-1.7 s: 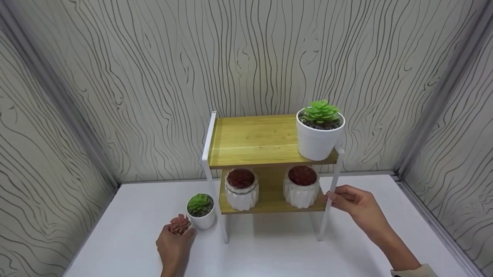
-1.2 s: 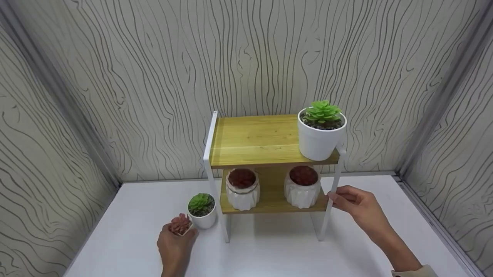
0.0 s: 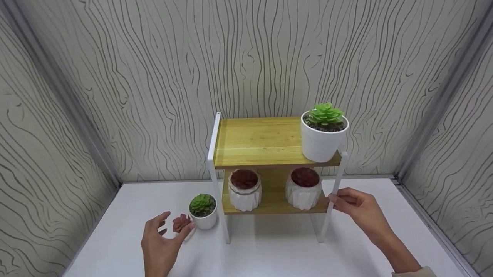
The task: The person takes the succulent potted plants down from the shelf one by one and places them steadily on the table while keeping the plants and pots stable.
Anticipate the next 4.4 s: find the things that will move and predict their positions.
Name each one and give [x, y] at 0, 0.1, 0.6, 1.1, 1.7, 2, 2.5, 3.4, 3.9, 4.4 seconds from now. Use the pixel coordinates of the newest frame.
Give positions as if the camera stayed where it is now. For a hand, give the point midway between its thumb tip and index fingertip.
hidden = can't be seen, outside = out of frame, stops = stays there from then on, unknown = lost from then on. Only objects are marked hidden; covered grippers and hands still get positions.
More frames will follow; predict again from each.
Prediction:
left hand: [187, 224] [194, 222] [217, 206] [222, 196] [225, 197] [227, 197] [229, 196] [225, 191] stops
right hand: [335, 203] [334, 204] [347, 193] [365, 171] [356, 155] [350, 150] [343, 133] [331, 136] [324, 138] [323, 139]

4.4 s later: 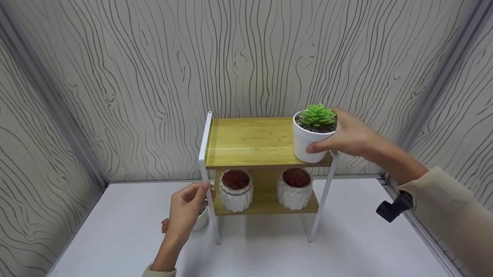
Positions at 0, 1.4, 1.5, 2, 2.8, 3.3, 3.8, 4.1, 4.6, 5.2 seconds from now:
green succulent in large smooth white pot: [314, 135] [323, 133] [324, 134] [330, 145] [332, 166] [336, 183] [344, 193] [350, 198] [357, 202] [359, 198]
right hand: [315, 140] [322, 136] [324, 138] [329, 150] [330, 176] [334, 191] [343, 202] [349, 205] [355, 210] [360, 203]

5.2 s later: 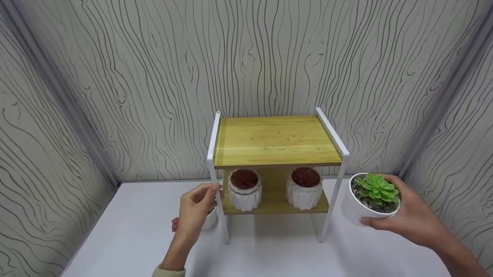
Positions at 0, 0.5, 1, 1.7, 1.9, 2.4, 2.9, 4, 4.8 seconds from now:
green succulent in large smooth white pot: [371, 199] [368, 192] [361, 191] [348, 194] [345, 197] [341, 201] [340, 200] [335, 202] [336, 202]
right hand: [372, 204] [370, 198] [364, 198] [352, 201] [350, 203] [347, 207] [345, 206] [341, 206] [344, 203]

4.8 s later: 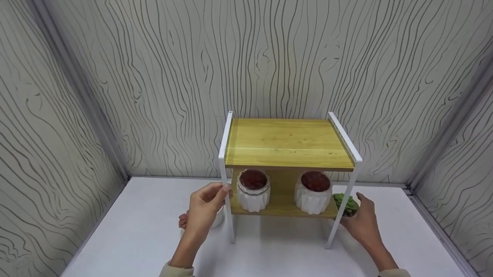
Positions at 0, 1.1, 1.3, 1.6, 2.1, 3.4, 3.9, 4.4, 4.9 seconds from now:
left hand: [236, 193] [231, 193] [229, 193] [231, 194] [242, 202] [261, 198] [259, 196] stops
right hand: [353, 211] [366, 201] [366, 197] [366, 192] [360, 192] [352, 192] stops

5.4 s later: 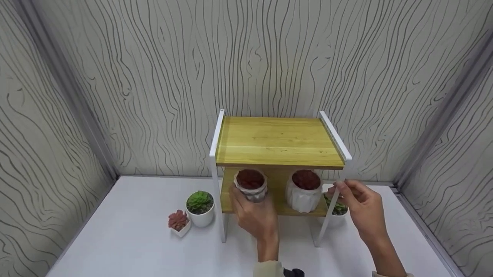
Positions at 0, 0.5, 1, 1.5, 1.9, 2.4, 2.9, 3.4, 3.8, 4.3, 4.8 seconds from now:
red succulent in ribbed white pot with twine: [250, 189] [250, 192] [240, 200] [229, 205] [216, 204] [201, 209] [192, 214] [190, 225] [189, 229] [198, 238] [199, 239]
left hand: [256, 192] [255, 195] [244, 205] [235, 210] [224, 209] [210, 215] [201, 220] [200, 231] [199, 235] [207, 242] [208, 244]

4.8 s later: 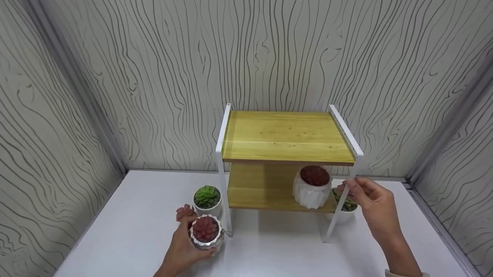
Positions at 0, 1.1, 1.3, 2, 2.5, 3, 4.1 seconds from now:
left hand: [215, 238] [214, 238] [214, 238] [215, 239] [213, 238] [207, 237] [214, 217]
right hand: [351, 189] [350, 189] [350, 189] [350, 189] [350, 190] [349, 191] [364, 193]

